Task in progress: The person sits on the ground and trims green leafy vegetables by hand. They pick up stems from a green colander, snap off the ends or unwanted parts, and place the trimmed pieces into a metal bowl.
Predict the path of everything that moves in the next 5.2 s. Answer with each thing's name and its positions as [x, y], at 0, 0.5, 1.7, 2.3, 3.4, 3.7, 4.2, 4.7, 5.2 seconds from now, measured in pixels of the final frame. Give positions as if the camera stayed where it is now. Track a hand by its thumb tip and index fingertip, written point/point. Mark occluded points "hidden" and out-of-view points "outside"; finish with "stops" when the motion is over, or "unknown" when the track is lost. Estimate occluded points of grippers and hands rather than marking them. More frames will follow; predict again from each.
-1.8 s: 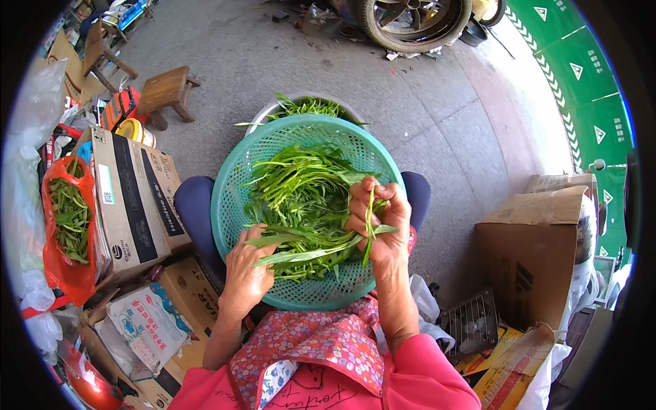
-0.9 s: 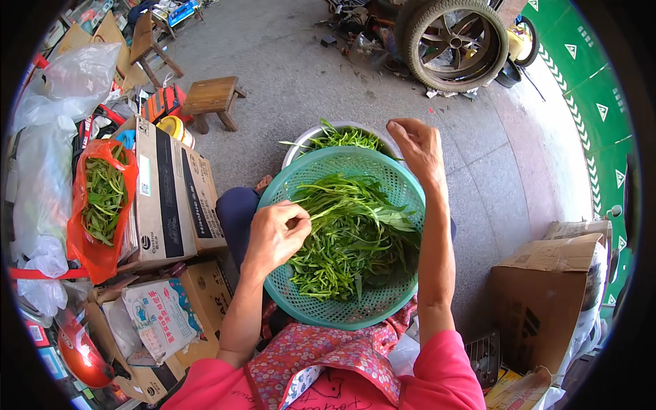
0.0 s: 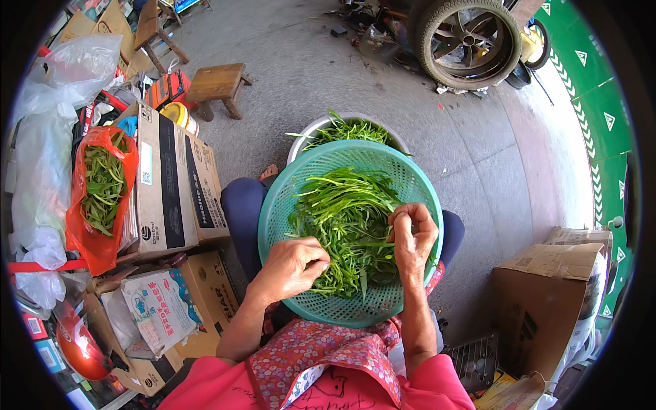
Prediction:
leafy green stem: hidden hidden hidden hidden hidden hidden [386, 190] [379, 239] [410, 267]
left hand: [326, 267]/[328, 260] [316, 242]/[316, 234] [319, 247]/[321, 241] [325, 258]/[326, 254] [331, 208]/[330, 200] [324, 200]/[321, 196] [328, 222]/[325, 223] [337, 256]/[337, 253] [333, 268]/[330, 260]
right hand: [397, 214]/[393, 217] [368, 186]/[363, 177] [353, 238]/[352, 233] [345, 264]/[345, 252] [383, 198]/[383, 191] [392, 201]/[407, 172] [363, 235]/[361, 217] [341, 264]/[347, 258] [432, 228]/[424, 234]

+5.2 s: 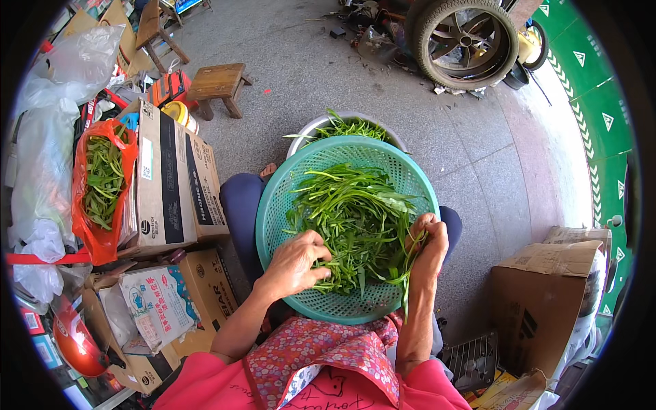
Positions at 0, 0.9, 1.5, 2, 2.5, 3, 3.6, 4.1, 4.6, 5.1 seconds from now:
leafy green stem: [408, 261] [380, 276] [363, 279] [388, 287] [393, 282] [401, 285] [396, 272] hidden hidden hidden
leafy green stem: hidden hidden hidden hidden [360, 198] [365, 191] [379, 237] [379, 229] [387, 209] [360, 109]
left hand: [331, 263]/[328, 255] [345, 221]/[348, 218] [345, 261]/[341, 259] [320, 224]/[309, 229] [323, 210]/[319, 211] [322, 212]/[318, 213] [323, 239]/[323, 236] [333, 244]/[332, 242] [301, 284]/[307, 292] [322, 247]/[316, 246]
right hand: [430, 222]/[422, 228] [364, 248]/[368, 237] [346, 268]/[349, 258] [379, 254]/[378, 250] [389, 243]/[383, 244] [390, 241]/[394, 237] [398, 227]/[396, 219] [343, 259]/[340, 239] [369, 230]/[363, 221] [361, 115]/[368, 100]

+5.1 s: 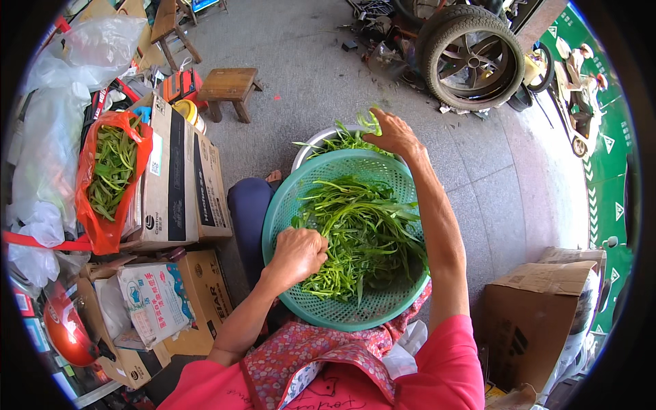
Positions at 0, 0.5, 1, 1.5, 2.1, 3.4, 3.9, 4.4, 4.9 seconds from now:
leafy green stem: hidden hidden [373, 198] [362, 262] hidden hidden hidden hidden hidden
leafy green stem: hidden hidden hidden hidden hidden [343, 231] [379, 257] [358, 266] [350, 254]
left hand: [324, 256]/[318, 255] [320, 210]/[313, 211] [323, 215]/[325, 192] [334, 260]/[338, 252] [325, 280]/[328, 268] [338, 233]/[340, 226] [338, 233]/[340, 234] [339, 244]/[341, 239] [335, 243]/[337, 238]
right hand: [370, 131]/[377, 116] [419, 187]/[420, 181] [380, 237]/[382, 231] [353, 263]/[350, 253] [371, 208]/[372, 198] [346, 243]/[347, 228] [404, 220]/[393, 226] [343, 252]/[344, 245] [343, 247]/[342, 239]

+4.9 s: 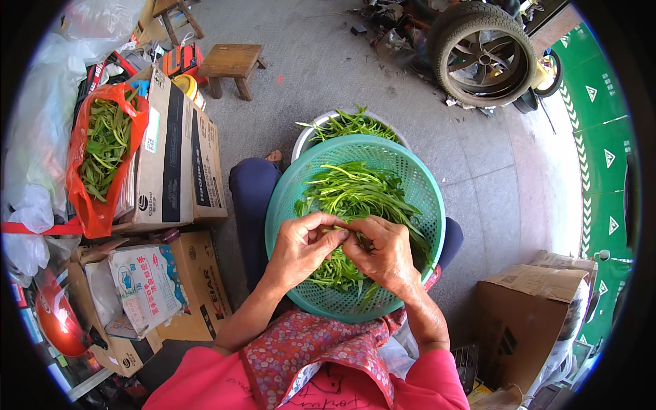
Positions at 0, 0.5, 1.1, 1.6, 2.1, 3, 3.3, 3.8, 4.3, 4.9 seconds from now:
leafy green stem: [357, 244] [363, 253] [377, 106] hidden hidden hidden hidden hidden hidden hidden
leafy green stem: hidden hidden hidden hidden [363, 183] [383, 211] [375, 203] [390, 244] [361, 250] [368, 245]
left hand: [342, 232]/[344, 226] [344, 232]/[347, 227] [332, 230]/[332, 227] [336, 189]/[339, 187] [312, 224]/[313, 213] [360, 249]/[361, 247] [357, 240]/[361, 242] [339, 264]/[341, 260] [347, 273]/[346, 273] [327, 253]/[331, 245]
right hand: [351, 236]/[350, 228] [360, 234]/[360, 229] [381, 113]/[390, 104] [419, 161]/[423, 152] [394, 222]/[397, 217] [371, 247]/[371, 247] [356, 261]/[363, 252] [351, 271]/[356, 258] [362, 268]/[365, 262] [360, 227]/[360, 228]

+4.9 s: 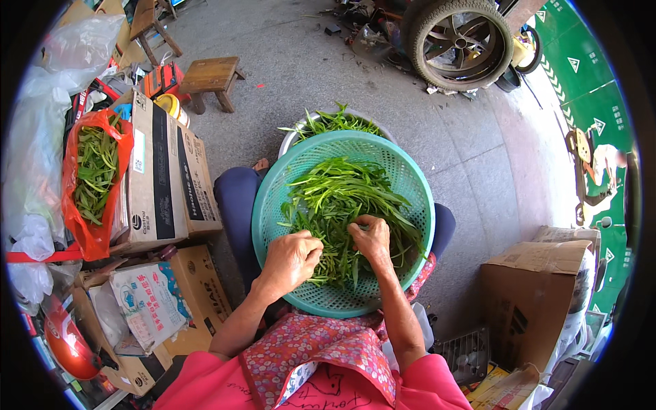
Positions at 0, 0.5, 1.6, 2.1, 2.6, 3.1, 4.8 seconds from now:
leafy green stem: [361, 241] [367, 269] [386, 120] hidden hidden hidden hidden
left hand: [319, 252]/[323, 244] [338, 235]/[346, 223] [335, 255]/[335, 252] [332, 260]/[328, 252] [333, 283]/[335, 253] [317, 226]/[314, 225] [332, 243]/[335, 234]
right hand: [351, 224]/[352, 225] [357, 251]/[353, 253] [377, 112]/[376, 109] [365, 162]/[372, 155] [370, 201]/[366, 172] [362, 196]/[360, 182] [331, 250]/[333, 241]

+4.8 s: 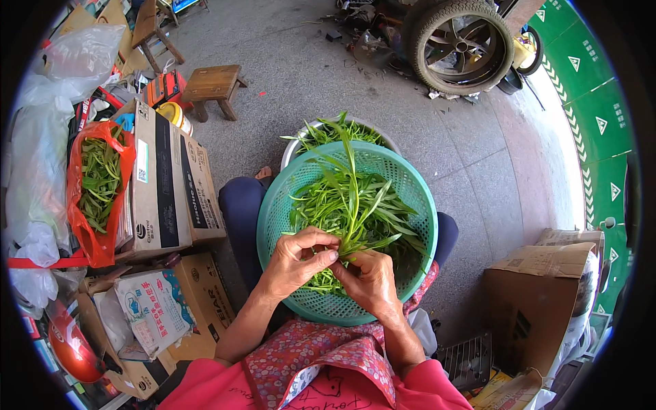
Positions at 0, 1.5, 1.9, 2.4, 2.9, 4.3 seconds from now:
leafy green stem: [354, 210] [394, 240] [329, 255] [391, 96] hidden hidden
left hand: [333, 253]/[336, 244] [310, 240]/[304, 242] [325, 251]/[320, 248] [327, 263]/[327, 254] [318, 213]/[317, 215] [329, 251]/[327, 248]
right hand: [333, 260]/[334, 251] [384, 227]/[385, 212] [335, 250]/[333, 237] [390, 107]/[387, 103] [377, 144]/[378, 141] [364, 245]/[370, 238]

